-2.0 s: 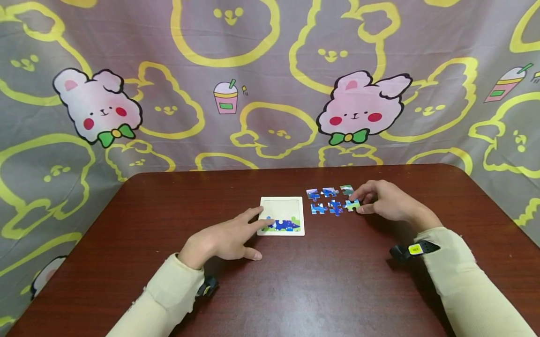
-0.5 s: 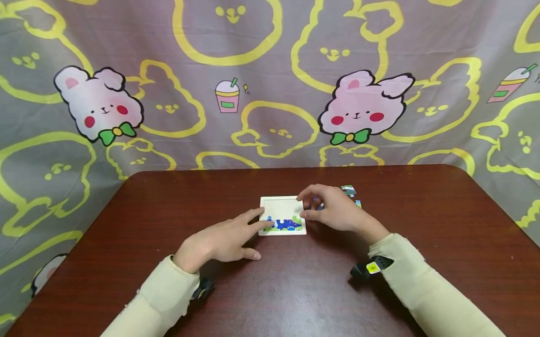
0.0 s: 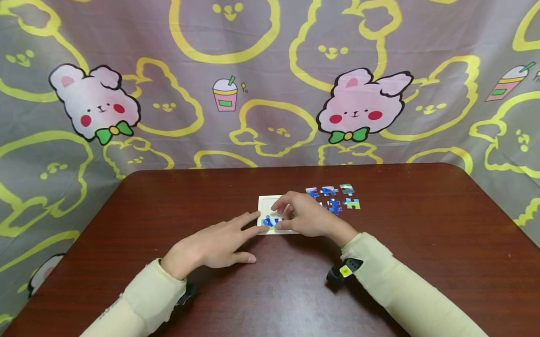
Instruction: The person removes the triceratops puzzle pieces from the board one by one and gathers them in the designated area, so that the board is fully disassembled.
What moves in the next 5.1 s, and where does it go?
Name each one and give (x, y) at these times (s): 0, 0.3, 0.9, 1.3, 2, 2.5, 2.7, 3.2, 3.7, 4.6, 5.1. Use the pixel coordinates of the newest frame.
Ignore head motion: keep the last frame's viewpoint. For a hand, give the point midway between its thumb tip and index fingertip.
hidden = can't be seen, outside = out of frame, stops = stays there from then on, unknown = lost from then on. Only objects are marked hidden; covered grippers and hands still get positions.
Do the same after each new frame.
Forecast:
blue and green corner puzzle piece with triceratops head: (267, 223) (267, 223) (267, 223) (267, 223) (267, 222) (268, 221) (268, 221) (269, 218) (271, 216) (287, 208) (309, 216)
right hand: (274, 220) (268, 223) (270, 224) (269, 225) (266, 223) (268, 222) (269, 222) (270, 220) (272, 216) (289, 209) (312, 218)

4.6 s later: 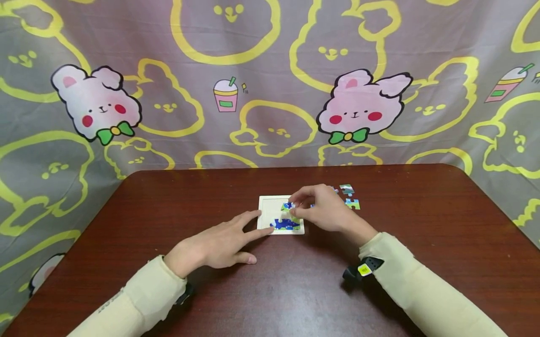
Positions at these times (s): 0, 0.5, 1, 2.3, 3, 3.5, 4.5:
blue and green corner puzzle piece with triceratops head: (287, 208) (309, 216) (320, 226) stops
right hand: (289, 209) (312, 218) (322, 228) (310, 224) (278, 227) stops

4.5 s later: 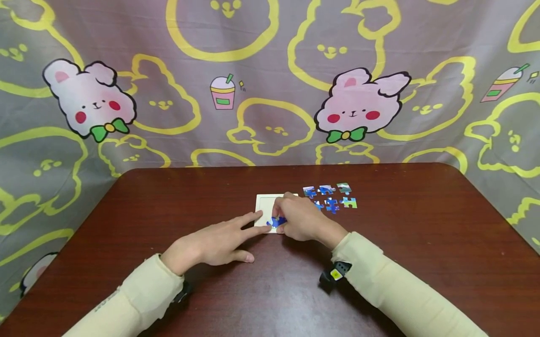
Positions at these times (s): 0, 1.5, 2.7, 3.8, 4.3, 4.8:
mostly blue edge puzzle piece with triceratops body: (277, 223) (280, 221) (326, 211) (333, 223) hidden hidden
left hand: (261, 244) (262, 243) (274, 243) (281, 244) stops
right hand: (276, 225) (278, 223) (323, 214) (331, 221) (303, 219) (289, 225)

